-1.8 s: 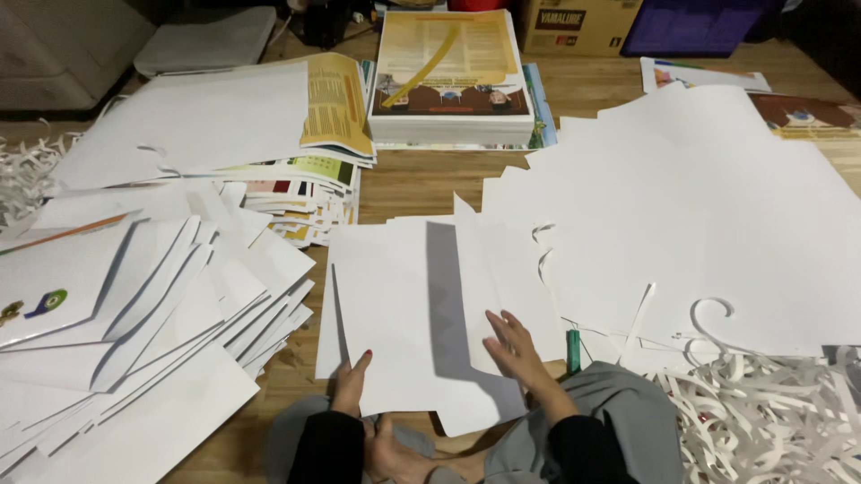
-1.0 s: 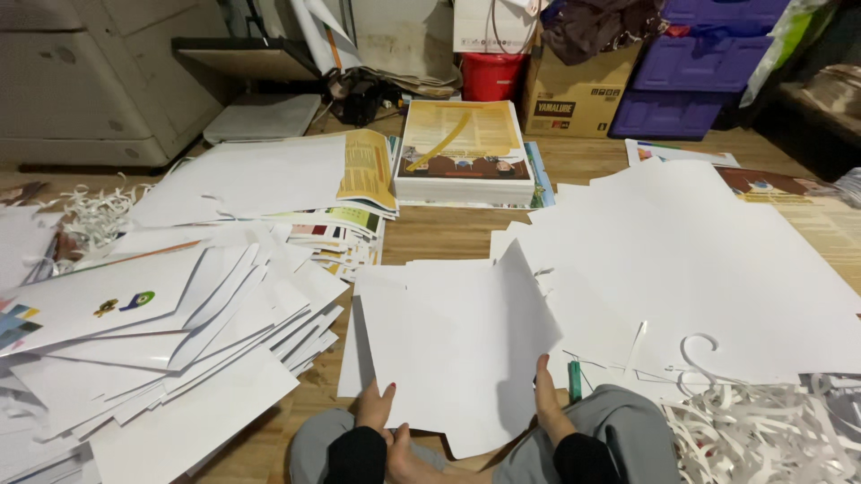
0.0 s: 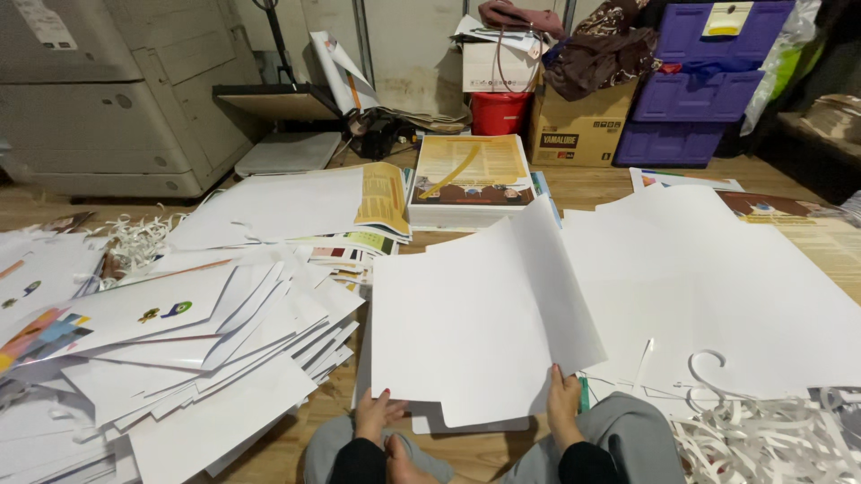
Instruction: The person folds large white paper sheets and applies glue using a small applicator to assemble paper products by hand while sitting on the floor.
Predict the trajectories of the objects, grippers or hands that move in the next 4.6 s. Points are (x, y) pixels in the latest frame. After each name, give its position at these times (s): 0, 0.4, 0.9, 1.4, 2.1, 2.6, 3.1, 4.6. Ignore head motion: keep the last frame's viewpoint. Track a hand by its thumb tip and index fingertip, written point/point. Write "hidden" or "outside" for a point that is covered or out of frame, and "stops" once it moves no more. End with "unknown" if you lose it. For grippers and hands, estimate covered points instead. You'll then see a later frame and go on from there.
large white die-cut paper sheet: (478, 323) (500, 333) (486, 359) (468, 345) (455, 326) (448, 344) stops
left hand: (388, 392)/(383, 388) (391, 394)/(394, 384) (435, 417)/(429, 404) (470, 360)/(460, 376) (475, 350)/(462, 363) (476, 365)/(461, 386) (481, 373)/(466, 380) (504, 358)/(495, 328)
right hand: (557, 366)/(561, 388) (558, 370)/(560, 378) (543, 395)/(535, 361) (504, 417)/(493, 383) (492, 308)/(498, 292) (486, 325)/(479, 309) (481, 322)/(480, 306) (507, 365)/(499, 343)

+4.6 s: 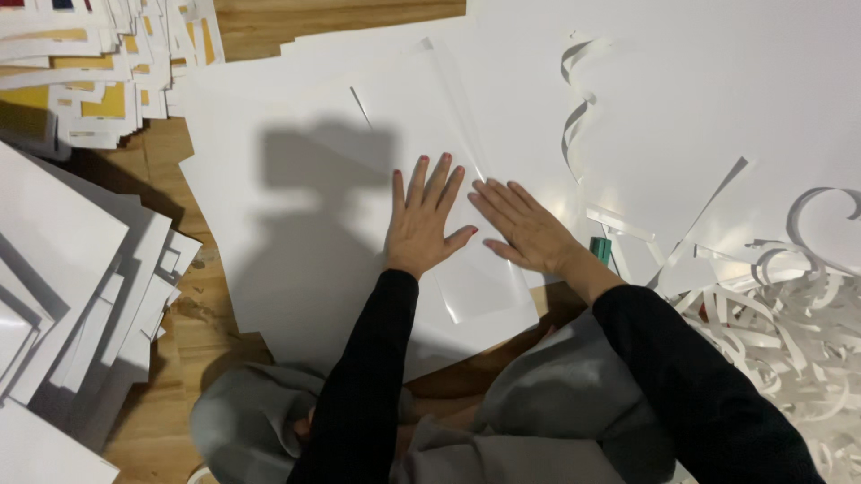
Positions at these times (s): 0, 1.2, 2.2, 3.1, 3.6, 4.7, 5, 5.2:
large white die-cut paper sheet: (370, 215) (354, 199) (353, 226) (349, 225) (355, 224) (584, 172) (427, 180) (392, 217)
small green rectangular tool: (600, 253) (600, 253) (603, 258) (449, 81) (503, 222) (584, 246) (606, 253) (606, 253)
left hand: (477, 229)/(462, 169) (475, 227)/(445, 159) (480, 246)/(465, 180) (474, 247)/(437, 171) (477, 250)/(443, 177) (396, 361)/(390, 390) outside (204, 184)/(158, 155)
right hand: (482, 247)/(468, 199) (445, 161)/(432, 108) (590, 273)/(617, 271) (480, 83)/(471, 78) (527, 220)/(521, 210) (622, 229)/(621, 204) (714, 237)/(619, 227) (591, 252)/(587, 226)

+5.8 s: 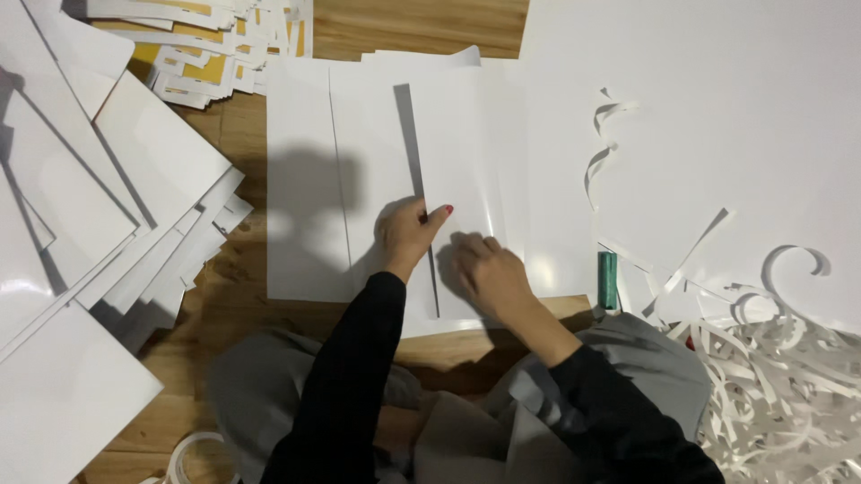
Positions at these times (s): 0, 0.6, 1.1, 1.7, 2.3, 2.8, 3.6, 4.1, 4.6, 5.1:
large white die-cut paper sheet: (424, 199) (420, 186) (421, 184) (421, 190) (425, 195) (423, 189) (426, 196) (429, 219) (425, 213) (422, 198)
small green rectangular tool: (607, 280) (607, 280) (607, 280) (607, 280) (607, 280) (607, 280) (607, 280) (607, 280) (572, 260) (501, 223)
left hand: (451, 209)/(433, 227) (444, 209)/(417, 227) (437, 211)/(417, 227) (441, 212)/(424, 223) (435, 214)/(421, 220) (438, 214)/(418, 219) (440, 212)/(416, 209) (491, 305)/(511, 243) (491, 302)/(477, 227) (487, 296)/(471, 221)
right hand: (454, 265)/(458, 248) (455, 136)/(462, 100) (456, 135)/(462, 98) (476, 229)/(462, 192) (487, 313)/(471, 257) (467, 196)/(462, 149) (513, 355)/(487, 311) (542, 293)/(557, 269) (571, 278)/(578, 265) (512, 230)/(509, 222)

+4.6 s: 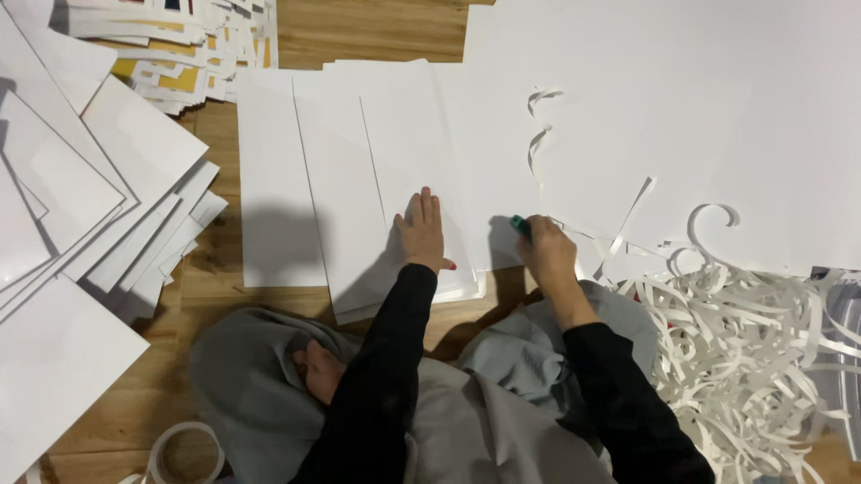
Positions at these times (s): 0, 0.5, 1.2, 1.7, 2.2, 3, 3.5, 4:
large white die-cut paper sheet: (386, 191) (383, 180) (384, 174) (378, 185) (391, 201) (388, 218) (370, 234) (380, 230)
small green rectangular tool: (522, 227) (457, 201) (438, 113) (486, 180) (537, 251) stops
left hand: (453, 268)/(434, 200) (449, 263)/(428, 196) (433, 247)/(429, 190) (445, 269)/(412, 211) (396, 312)/(370, 243) (354, 277)/(353, 263) (358, 291)/(363, 289) (368, 292)/(370, 287)
right hand: (523, 242)/(527, 230) (467, 205)/(464, 198) (443, 119)/(444, 111) (492, 286)/(484, 280) (474, 283)/(477, 236) (326, 321)/(320, 314) (318, 318)/(327, 308) (331, 302)/(341, 297)

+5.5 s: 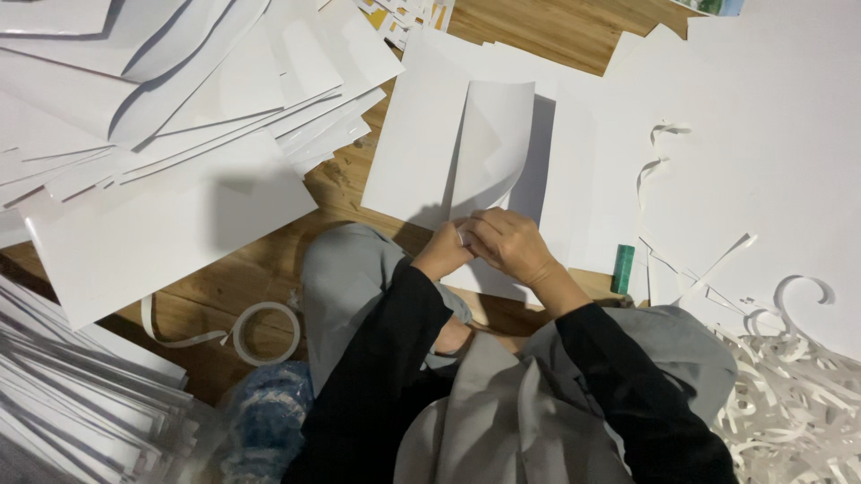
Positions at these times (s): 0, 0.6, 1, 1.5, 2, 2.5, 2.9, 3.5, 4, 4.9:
large white die-cut paper sheet: (518, 188) (511, 176) (514, 171) (520, 172) (510, 156) (512, 147) (511, 150) (497, 141) (509, 155) (535, 165)
small green rectangular tool: (623, 269) (623, 269) (623, 269) (623, 269) (623, 269) (623, 269) (620, 238) (510, 74) (497, 260) (627, 259)
white tape backing strip: (464, 237) (585, 113) hidden hidden hidden hidden hidden hidden hidden hidden
left hand: (486, 243)/(484, 233) (458, 221)/(460, 217) (449, 215)/(448, 213) (503, 259)/(504, 224) (481, 181)/(475, 143) (519, 227)/(523, 169) (513, 230)/(508, 162) (499, 206)/(488, 149) (476, 190)/(489, 152) (478, 250)/(499, 215)
right hand: (463, 232)/(467, 228) (641, 122)/(643, 128) unknown

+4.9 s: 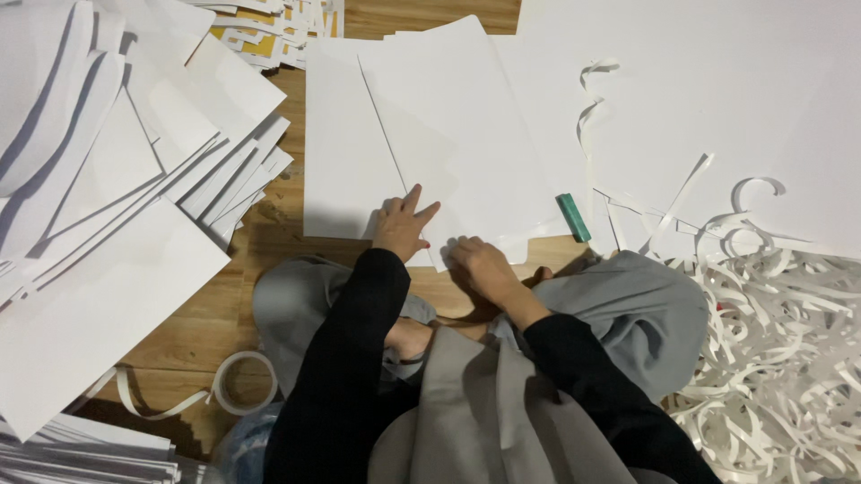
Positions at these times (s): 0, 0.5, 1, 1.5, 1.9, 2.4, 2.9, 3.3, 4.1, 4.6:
white tape backing strip: hidden hidden hidden hidden (509, 231) (524, 225) (539, 219) stops
right hand: (459, 264)/(452, 255) (441, 269)/(442, 261) (449, 270)/(449, 261) (439, 271)/(440, 259) (536, 214)/(542, 211) (473, 246)/(464, 240) (467, 250)/(463, 249) (466, 255)/(465, 250) (454, 262)/(455, 253) (733, 241)/(734, 231)

